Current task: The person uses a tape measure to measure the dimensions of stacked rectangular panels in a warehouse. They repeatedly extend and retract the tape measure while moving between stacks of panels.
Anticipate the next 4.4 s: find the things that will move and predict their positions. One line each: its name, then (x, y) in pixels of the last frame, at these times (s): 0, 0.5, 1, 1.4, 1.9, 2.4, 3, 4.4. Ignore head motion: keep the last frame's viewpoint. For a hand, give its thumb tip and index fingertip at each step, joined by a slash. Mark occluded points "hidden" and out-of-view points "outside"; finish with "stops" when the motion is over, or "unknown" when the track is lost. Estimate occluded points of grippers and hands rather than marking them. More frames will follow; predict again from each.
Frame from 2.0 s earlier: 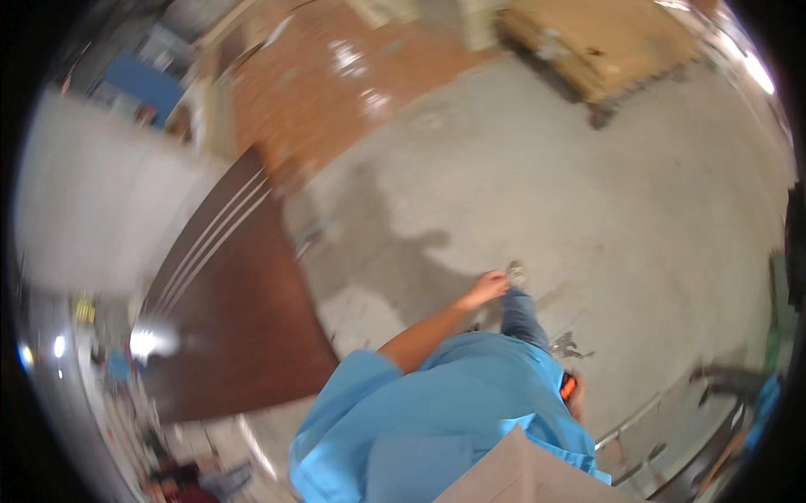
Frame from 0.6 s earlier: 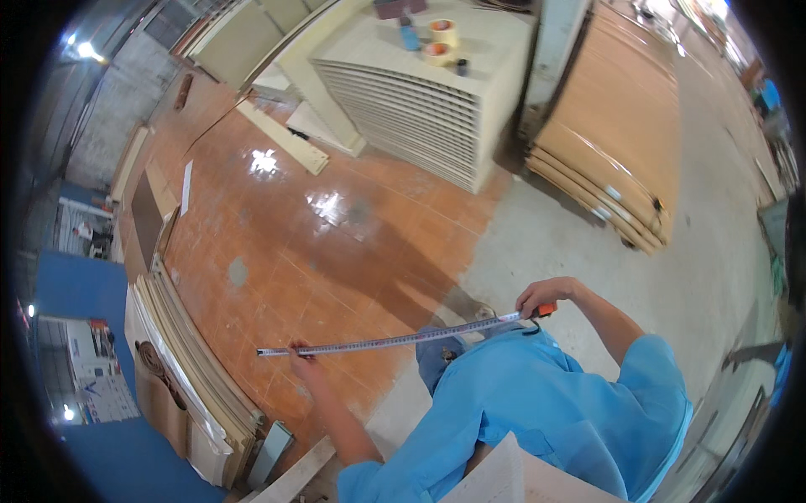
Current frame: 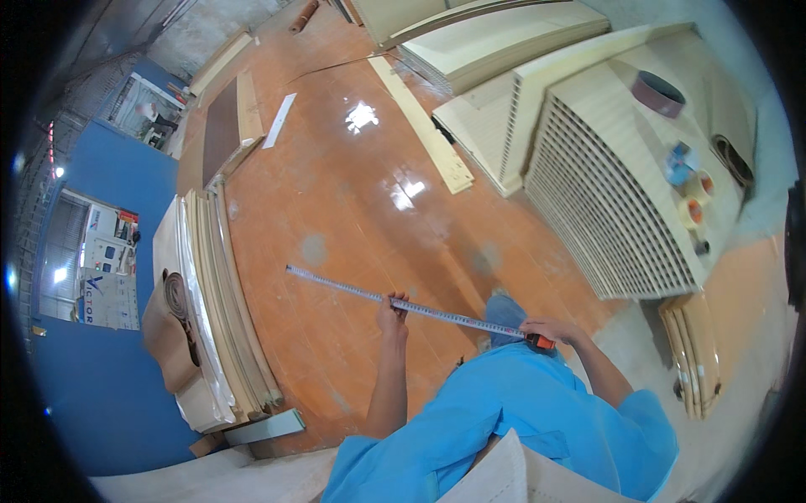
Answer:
orange and black tape measure: (539, 341) (446, 184) (387, 107) (354, 62) (329, 46) (320, 34) (310, 19) (287, 13)
left hand: (380, 294)/(391, 293) (308, 195)/(315, 193) (281, 143)/(286, 141) (305, 81)/(310, 85) (304, 120)/(306, 121) (280, 55)/(282, 57) (284, 64)/(284, 64) (262, 39)/(263, 38)
right hand: (521, 331)/(520, 333) (416, 179)/(420, 188) (363, 108)/(369, 113) (344, 63)/(346, 67) (324, 46)/(324, 48) (319, 32)/(318, 34) (310, 18)/(308, 20) (288, 12)/(286, 13)

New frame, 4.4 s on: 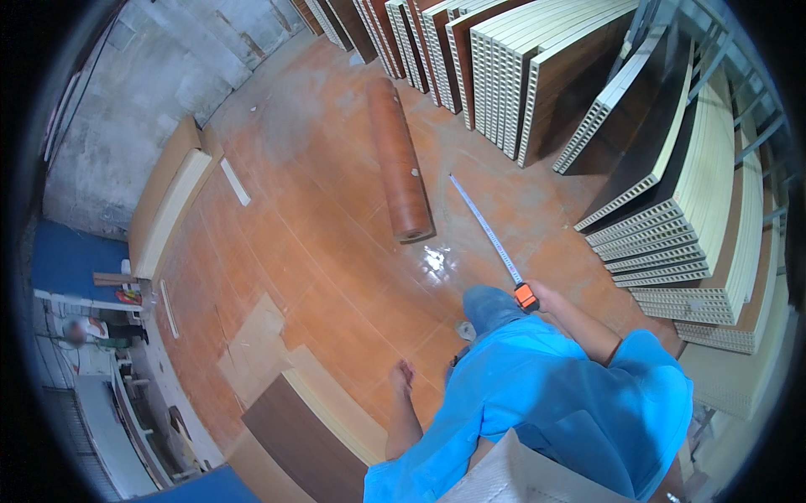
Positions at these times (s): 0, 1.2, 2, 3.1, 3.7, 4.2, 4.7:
orange and black tape measure: (525, 297) (368, 187) (376, 101) (371, 7) (398, 11) hidden hidden
left hand: (400, 361)/(404, 362) (265, 197)/(270, 196) (279, 123)/(282, 128) (342, 7)/(346, 7) (330, 23)/(329, 24) (334, 24)/(333, 29) (327, 28)/(327, 32)
right hand: (520, 281)/(516, 289) (373, 179)/(365, 180) (379, 92)/(384, 96) (376, 1)/(380, 3) (402, 7)/(407, 9) (404, 12)/(409, 14) (413, 14)/(418, 16)

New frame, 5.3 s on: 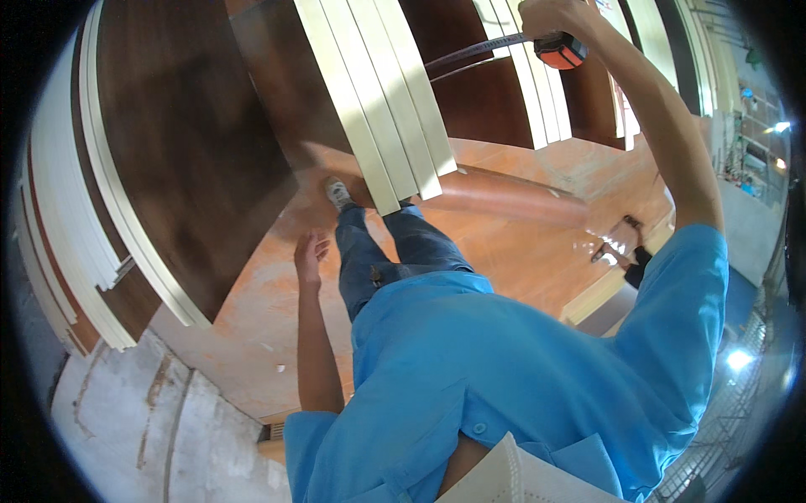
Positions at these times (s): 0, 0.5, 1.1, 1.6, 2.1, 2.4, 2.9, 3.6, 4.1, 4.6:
orange and black tape measure: (560, 52) (578, 56) (539, 157) (476, 265) (484, 271) (512, 302) (509, 329) (523, 331) (533, 333) (495, 334)
left hand: (312, 234)/(317, 232) (314, 280)/(319, 279) (306, 249)/(313, 248) (300, 243)/(305, 247) (353, 279)/(355, 280) (415, 307)/(413, 304) (419, 334)/(418, 331) (494, 326)/(492, 322) (499, 342)/(491, 330) (410, 324)/(417, 326)
right hand: (555, 56)/(567, 62) (557, 37)/(565, 36) (528, 143)/(535, 157) (469, 264)/(477, 263) (483, 266)/(486, 265) (508, 293)/(505, 298) (507, 322)/(505, 325) (523, 322)/(522, 323) (521, 329)/(517, 325) (479, 332)/(483, 329)

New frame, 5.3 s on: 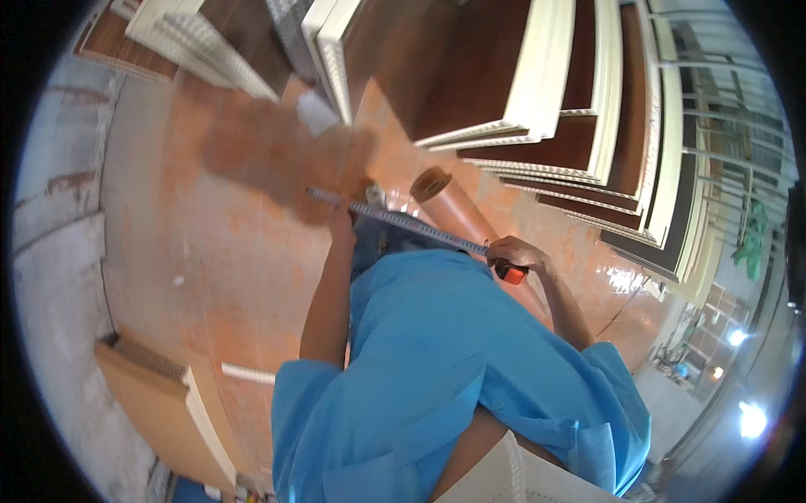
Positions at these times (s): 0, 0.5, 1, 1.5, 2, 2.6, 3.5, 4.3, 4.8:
orange and black tape measure: (510, 270) (547, 283) (522, 304) (489, 351) (487, 398) (514, 394) (546, 377) (610, 324) (628, 301)
dark brown panel with cream edges: (625, 203) (625, 203) (625, 203) (625, 203) (625, 203) (625, 203) (625, 203) (651, 163) (648, 169)
left hand: (344, 197)/(349, 201) (338, 196)/(341, 201) (283, 182)/(283, 187) (303, 168)/(308, 170) (424, 222)/(426, 228) (497, 242)/(492, 246) (550, 274)/(545, 273) (629, 204)/(617, 196) (636, 211)/(621, 203)
right hand: (491, 257)/(495, 263) (527, 264)/(531, 274) (516, 279)/(521, 288) (502, 343)/(500, 347) (508, 390)/(504, 391) (523, 380)/(518, 383) (556, 366)/(551, 369) (616, 312)/(612, 315) (628, 288)/(626, 292)

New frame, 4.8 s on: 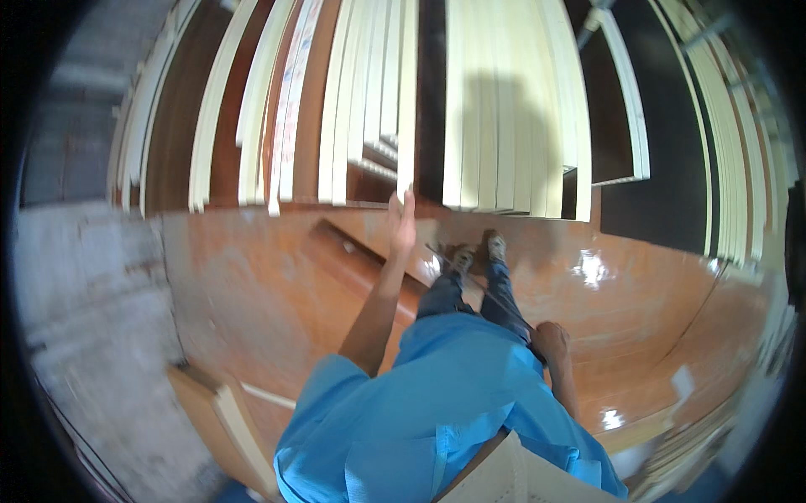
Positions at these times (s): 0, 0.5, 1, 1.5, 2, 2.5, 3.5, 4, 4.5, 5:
orange and black tape measure: (535, 355) (572, 309) (578, 293) (571, 257) (476, 148) (418, 123) (434, 151) (433, 145) (438, 138) (399, 89)
dark brown panel with cream edges: (408, 107) (425, 118) (428, 120) (422, 114) (408, 144) (417, 163) (421, 196) (416, 201) (422, 189) (410, 181)
left hand: (408, 193)/(402, 191) (439, 190)/(419, 193) (431, 194)/(420, 196) (431, 203)/(420, 200) (369, 233)/(376, 223) (422, 212)/(430, 200) stops
right hand: (535, 331)/(540, 338) (561, 287)/(567, 289) (560, 277)/(567, 276) (552, 235)/(558, 236) (429, 141)/(441, 130) (388, 129)/(395, 125) (414, 158)/(416, 152) (419, 151)/(423, 147) (419, 143)/(423, 138) (384, 108)/(385, 95)

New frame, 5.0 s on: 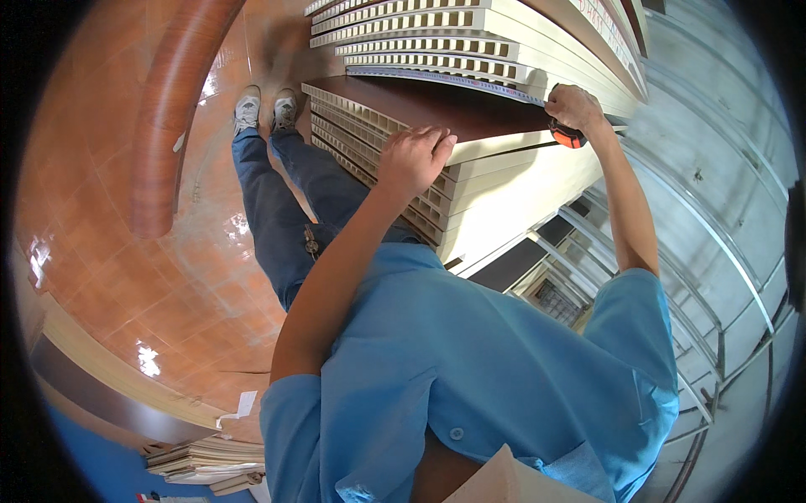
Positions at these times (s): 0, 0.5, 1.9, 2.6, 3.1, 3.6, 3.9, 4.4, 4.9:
orange and black tape measure: (567, 133) (569, 131) (529, 202) (438, 285) (422, 254) (418, 245) (376, 249) (393, 198) outside
dark brown panel with cream edges: (485, 123) (486, 121) (552, 128) (534, 130) (546, 130) (537, 113) (520, 108) (481, 104) (481, 104)
left hand: (452, 141)/(444, 135) (451, 141)/(442, 134) (445, 157)/(438, 125) (426, 151)/(438, 116) (421, 141)/(426, 112) (417, 122)/(420, 97) (404, 114)/(414, 88) (185, 106)/(178, 99) (178, 6)/(170, 12)
right hand: (553, 108)/(557, 107) (554, 106)/(557, 106) (524, 159)/(522, 161) (446, 248)/(432, 247) (426, 224)/(414, 222) (427, 209)/(413, 207) (385, 206)/(367, 207) (391, 136)/(366, 157) outside

